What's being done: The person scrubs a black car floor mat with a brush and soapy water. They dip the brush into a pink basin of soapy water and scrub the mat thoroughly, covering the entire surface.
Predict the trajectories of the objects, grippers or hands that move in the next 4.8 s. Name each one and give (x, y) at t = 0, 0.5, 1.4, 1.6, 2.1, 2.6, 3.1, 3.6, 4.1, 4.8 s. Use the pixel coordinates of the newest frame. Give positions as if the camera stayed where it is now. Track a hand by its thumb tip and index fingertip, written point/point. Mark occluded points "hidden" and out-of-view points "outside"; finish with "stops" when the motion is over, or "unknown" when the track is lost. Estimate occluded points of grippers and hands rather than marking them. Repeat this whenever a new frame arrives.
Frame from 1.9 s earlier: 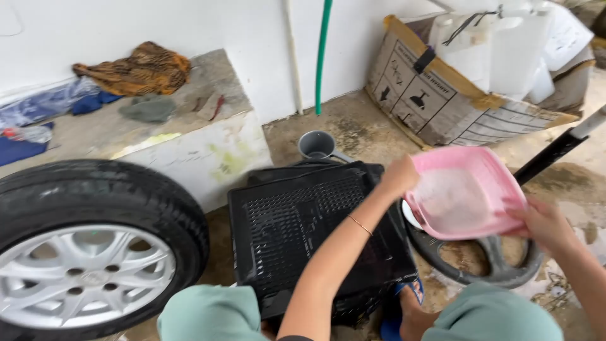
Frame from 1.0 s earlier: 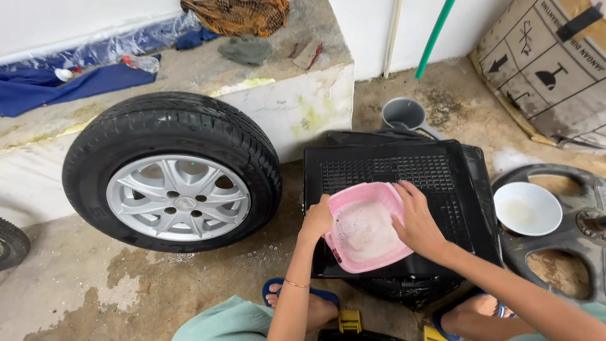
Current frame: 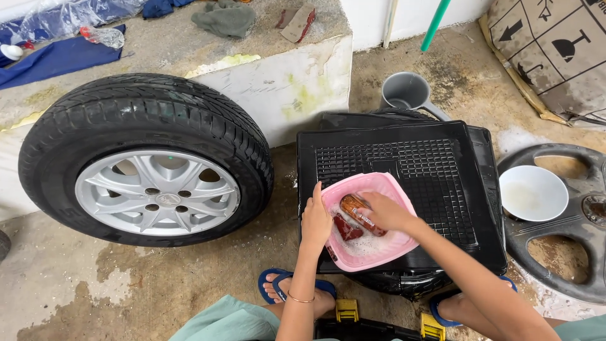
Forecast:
pink plastic basin: (369, 222) (369, 224) (366, 224) (367, 226) (367, 224) (367, 224) (366, 224) (368, 224) (370, 222) (347, 138)
wooden scrub brush: (364, 214) (362, 208) (356, 212) (354, 212) (408, 125) (381, 158) (365, 216) (423, 107) (360, 207) hidden
left hand: (321, 201)/(319, 184) (321, 203)/(308, 187) (320, 205)/(317, 199) (319, 207)/(317, 201) (320, 205)/(317, 201) (320, 205)/(318, 200) (320, 205)/(319, 202) (338, 222)/(316, 209) (335, 232)/(328, 211) (326, 154)/(312, 141)
right hand: (356, 210)/(357, 197) (360, 207)/(349, 189) (352, 220)/(351, 198) (356, 220)/(350, 202) (398, 144)/(398, 104) (373, 174)/(380, 149) (341, 220)/(344, 206) (413, 128)/(427, 90) (361, 214)/(348, 200) (344, 151)/(342, 140)

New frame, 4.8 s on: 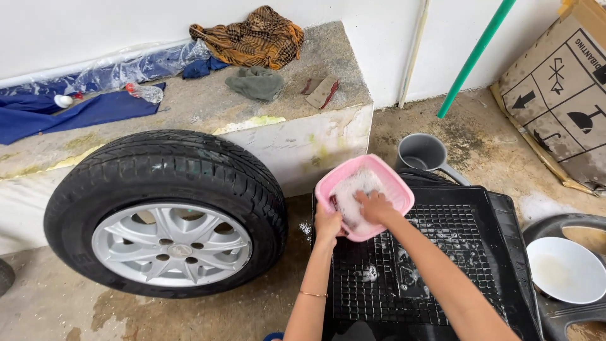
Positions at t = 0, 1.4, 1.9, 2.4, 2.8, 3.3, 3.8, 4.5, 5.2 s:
pink plastic basin: (364, 197) (368, 183) (367, 174) stops
wooden scrub brush: hidden hidden hidden hidden hidden hidden hidden (359, 176) (408, 301)
black rubber car floor mat: (417, 265) (410, 279) (414, 284) (411, 286) (419, 285) (428, 293) (427, 285) stops
left hand: (342, 214)/(328, 199) (322, 284)/(319, 283) (327, 314)/(315, 316) (320, 300)/(310, 292) (319, 298)/(308, 288) (337, 289)/(320, 273) (349, 259)/(335, 241) (346, 256)/(333, 238) (343, 256)/(323, 243)
right hand: (359, 209)/(358, 197) (402, 201)/(398, 186) (390, 196)/(395, 177) (478, 232)/(507, 230) (508, 244)/(518, 240) (498, 279)/(527, 260) (415, 232)/(424, 218) (353, 170)/(354, 154) (400, 307)/(409, 286)

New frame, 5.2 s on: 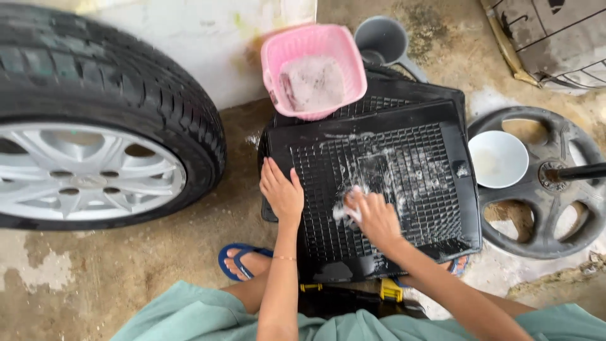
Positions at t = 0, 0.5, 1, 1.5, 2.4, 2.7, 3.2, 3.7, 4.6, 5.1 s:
wooden scrub brush: (357, 207) (386, 173) (407, 153) (387, 161) (479, 149) (458, 110) (325, 162) (328, 151) (350, 163) (341, 156)
black rubber car floor mat: (373, 189) (373, 189) (373, 189) (373, 189) (398, 186) (404, 180) (399, 172) stops
left hand: (292, 170)/(270, 158) (286, 171)/(270, 157) (284, 171)/(270, 158) (279, 174)/(274, 169) (293, 176)/(287, 177) (318, 191)/(305, 186) (297, 176)/(289, 162) (287, 179)/(286, 161) (333, 176)/(308, 156) (298, 168)/(291, 150)
right hand: (349, 213)/(359, 193) (389, 178)/(394, 168) (401, 156)/(415, 141) (377, 161)/(397, 148) (475, 135)/(506, 136) (447, 104)/(471, 110) (319, 169)/(324, 150) (321, 157)/(327, 137) (342, 169)/(355, 150) (332, 161)/(341, 151)

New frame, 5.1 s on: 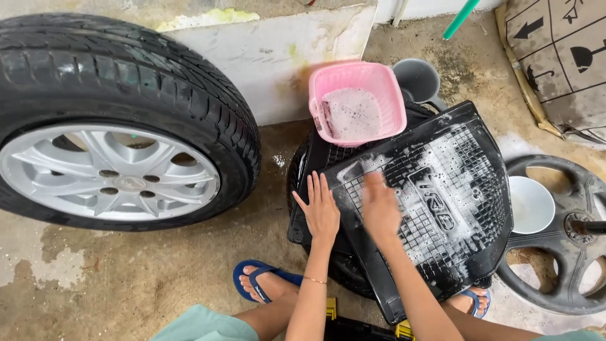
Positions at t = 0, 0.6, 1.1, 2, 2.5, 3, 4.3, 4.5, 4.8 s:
wooden scrub brush: (373, 184) (359, 190) (367, 179) (354, 195) (363, 183) (364, 176) (407, 154) (363, 103) (363, 109)
left hand: (330, 191)/(325, 173) (322, 199)/(322, 177) (318, 203)/(314, 176) (317, 204)/(312, 176) (317, 204)/(314, 178) (314, 201)/(309, 175) (323, 201)/(319, 195) (318, 200)/(315, 191) (313, 200)/(315, 192)
right hand: (365, 188)/(373, 179) (354, 197)/(350, 187) (359, 183)/(368, 169) (347, 201)/(351, 185) (347, 184)/(358, 171) (355, 182)/(365, 168) (401, 156)/(412, 141) (362, 114)/(365, 104) (352, 122)/(359, 110)

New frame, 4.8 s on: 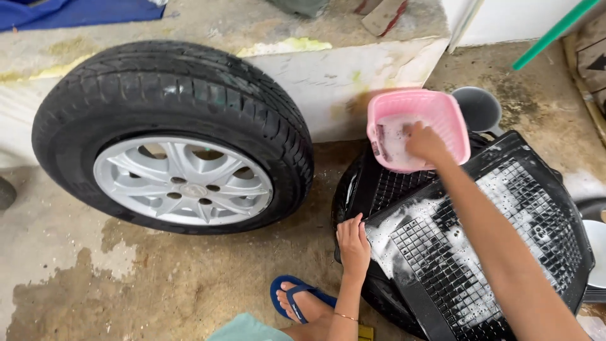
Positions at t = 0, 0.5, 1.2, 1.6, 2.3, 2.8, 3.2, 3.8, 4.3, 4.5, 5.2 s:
wooden scrub brush: (415, 134) (415, 229) (415, 220) (388, 249) (438, 219) (391, 258) (433, 217) (385, 233) (452, 185) (383, 225) (425, 192)
left hand: (361, 222)/(363, 215) (358, 226)/(361, 219) (359, 225)/(362, 219) (360, 223)/(364, 218) (359, 224)/(364, 221) (360, 228)/(363, 223) (358, 225)/(364, 223) (357, 225)/(364, 226) (357, 226)/(363, 232) stops
right hand: (402, 145)/(411, 134) (406, 227)/(406, 203) (408, 218)/(413, 206) (404, 229)/(409, 213) (427, 221)/(435, 214) (396, 257)/(383, 246) (416, 225)/(416, 213) (381, 236)/(379, 229) (440, 186)/(450, 177) (377, 232)/(374, 221) (409, 199)/(416, 194)

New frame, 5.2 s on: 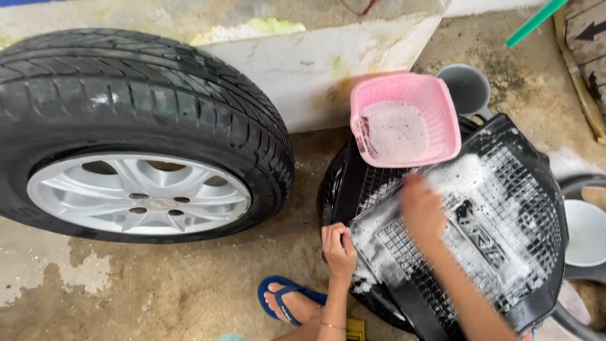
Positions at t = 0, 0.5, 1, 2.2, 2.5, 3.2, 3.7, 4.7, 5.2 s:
wooden scrub brush: (414, 188) (369, 226) (395, 203) (406, 194) (395, 200) (368, 227) (406, 195) (397, 194) (375, 232)
left hand: (341, 229)/(348, 239) (341, 228)/(347, 240) (340, 229)/(345, 245) (329, 232)/(321, 221) (328, 232)/(320, 217) (346, 227)/(350, 220) (336, 228)/(344, 220) (335, 231)/(343, 221) (349, 227)/(347, 222)
right hand: (397, 196)/(404, 189) (357, 235)/(357, 223) (390, 205)/(391, 197) (393, 194)/(404, 188) (384, 199)/(387, 187) (368, 230)/(365, 218) (393, 197)/(398, 185) (385, 195)/(393, 185) (370, 241)/(365, 223)

